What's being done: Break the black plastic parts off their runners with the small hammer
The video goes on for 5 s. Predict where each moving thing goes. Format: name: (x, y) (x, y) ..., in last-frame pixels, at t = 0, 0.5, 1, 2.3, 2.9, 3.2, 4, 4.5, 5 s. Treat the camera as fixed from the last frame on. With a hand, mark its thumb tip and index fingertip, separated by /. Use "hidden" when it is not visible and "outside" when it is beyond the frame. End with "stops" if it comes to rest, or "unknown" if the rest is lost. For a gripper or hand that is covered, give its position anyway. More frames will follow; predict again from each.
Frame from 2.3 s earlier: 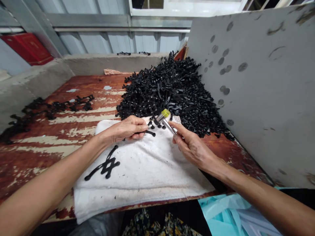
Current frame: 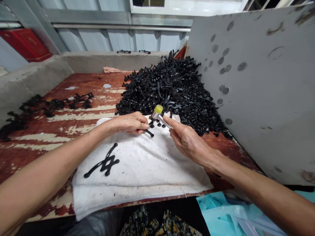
small hammer with yellow tip and black handle: (177, 136) (176, 136) (179, 128) (199, 160) (198, 159) (198, 158) (183, 131) (185, 131) (182, 132)
left hand: (152, 129)/(141, 132) (152, 130)/(139, 132) (151, 130)/(139, 132) (152, 124)/(154, 123) (152, 124)/(154, 124) (153, 125)/(154, 124) (156, 122)/(156, 124) (156, 124)/(157, 126) (155, 124)/(156, 126)
right hand: (173, 131)/(160, 117) (174, 133)/(160, 119) (175, 127)/(163, 109) (190, 140)/(184, 128) (190, 140)/(184, 128) (190, 142)/(184, 128) (181, 131)/(169, 117) (183, 127)/(168, 112) (182, 130)/(168, 115)

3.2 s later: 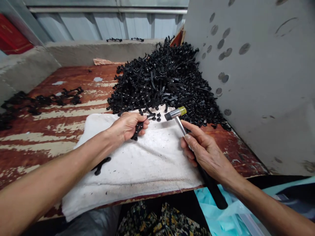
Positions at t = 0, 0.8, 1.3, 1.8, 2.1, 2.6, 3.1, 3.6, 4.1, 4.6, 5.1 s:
small hammer with yellow tip and black handle: (193, 153) (177, 125) (179, 124) (176, 125) (176, 127) (182, 150) (192, 143) (187, 152) (200, 159) (197, 161) (196, 160)
black plastic lattice piece: (139, 127) (140, 128) (142, 129) (141, 128) (141, 129) (151, 121) (167, 138) (158, 163) (146, 132) (148, 129) (149, 129)
left hand: (146, 119)/(146, 118) (149, 116)/(149, 118) (149, 118)/(150, 121) (149, 118)/(149, 121) (149, 118)/(150, 120) (147, 102)/(153, 103) (167, 156)/(158, 165) (179, 153)/(171, 157) (157, 123)/(157, 126) (157, 120)/(157, 122) (157, 119)/(158, 122)
right hand: (185, 136)/(179, 122) (176, 124)/(162, 110) (177, 120)/(161, 104) (176, 123)/(161, 108) (175, 126)/(160, 111) (160, 129)/(169, 133) (179, 135)/(175, 134) (172, 140)/(168, 137) (184, 131)/(183, 131) (182, 136)/(181, 135) (182, 137)/(181, 136)

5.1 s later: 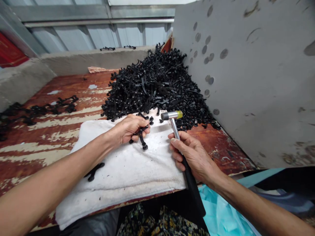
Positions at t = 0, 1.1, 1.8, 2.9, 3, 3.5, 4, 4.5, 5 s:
small hammer with yellow tip and black handle: (184, 159) (175, 132) (176, 129) (183, 146) (183, 146) (185, 145) (187, 148) (190, 150) (190, 150)
black plastic lattice piece: (141, 133) (139, 133) (137, 133) (151, 151) (152, 149) (158, 131) (153, 130) (154, 126) (154, 126)
left hand: (149, 123)/(149, 126) (148, 124)/(148, 127) (145, 127)/(147, 129) (163, 150)/(158, 153) (160, 143)/(157, 149) (156, 127)/(148, 127) (162, 131)/(155, 129) (156, 123)/(152, 123) (156, 122)/(152, 123)
right hand: (170, 138)/(170, 137) (173, 132)/(159, 117) (173, 127)/(161, 111) (160, 135)/(170, 139) (162, 134)/(170, 138) (166, 129)/(172, 131) (170, 129)/(174, 133) (175, 131)/(178, 133) (175, 131)/(178, 133)

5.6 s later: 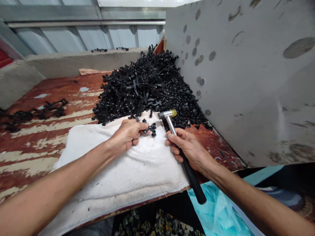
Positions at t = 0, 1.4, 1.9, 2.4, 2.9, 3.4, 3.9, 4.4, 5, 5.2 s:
small hammer with yellow tip and black handle: (181, 153) (173, 137) (183, 131) (196, 118) (204, 123) stops
white towel: (116, 174) (116, 174) (116, 174) (116, 174) (120, 167) (121, 157) (125, 161) (126, 155) (124, 152) (128, 148)
left hand: (148, 125)/(142, 127) (149, 128)/(142, 125) (146, 128)/(141, 129) (24, 115)/(9, 110) (139, 120)/(146, 112) (120, 105)/(126, 99) (93, 128)/(100, 127) (89, 117)/(86, 115) (107, 95)/(103, 95) (106, 95)/(103, 93)
right hand: (166, 134)/(169, 136) (176, 133)/(159, 118) (179, 129)/(167, 117) (192, 117)/(183, 112) (142, 132)/(136, 126) (145, 121)/(146, 111) (150, 119)/(155, 115) (150, 118)/(154, 113) (150, 118)/(152, 112) (154, 108)/(156, 102)

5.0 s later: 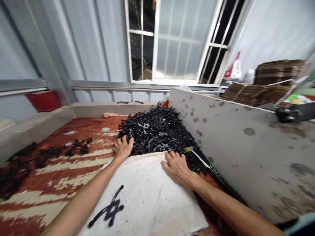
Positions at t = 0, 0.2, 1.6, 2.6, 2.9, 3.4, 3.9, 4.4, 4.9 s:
small hammer with yellow tip and black handle: (211, 170) (211, 170) hidden (161, 162) (161, 162) (161, 162) (162, 163) (154, 158) (148, 161)
white towel: (143, 197) (149, 192) (148, 200) stops
handful of small black plastic caps: hidden hidden hidden hidden hidden hidden hidden (183, 147) (177, 153)
left hand: (131, 138)/(126, 136) (131, 138)/(126, 135) (132, 137)/(126, 136) (134, 136)/(127, 135) (134, 136)/(128, 136) (133, 137)/(128, 136) (161, 154)/(152, 148) (158, 148)/(156, 149) (151, 150)/(150, 149)
right hand: (165, 161)/(166, 156) (168, 153)/(170, 147) unknown

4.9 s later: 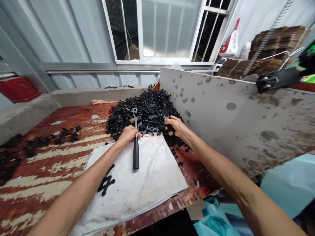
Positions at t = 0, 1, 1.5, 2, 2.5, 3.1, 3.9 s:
small hammer with yellow tip and black handle: (136, 143) (129, 143) stops
handful of small black plastic caps: (166, 134) (151, 150) (151, 150) (151, 150) (147, 152) (145, 158) (146, 156)

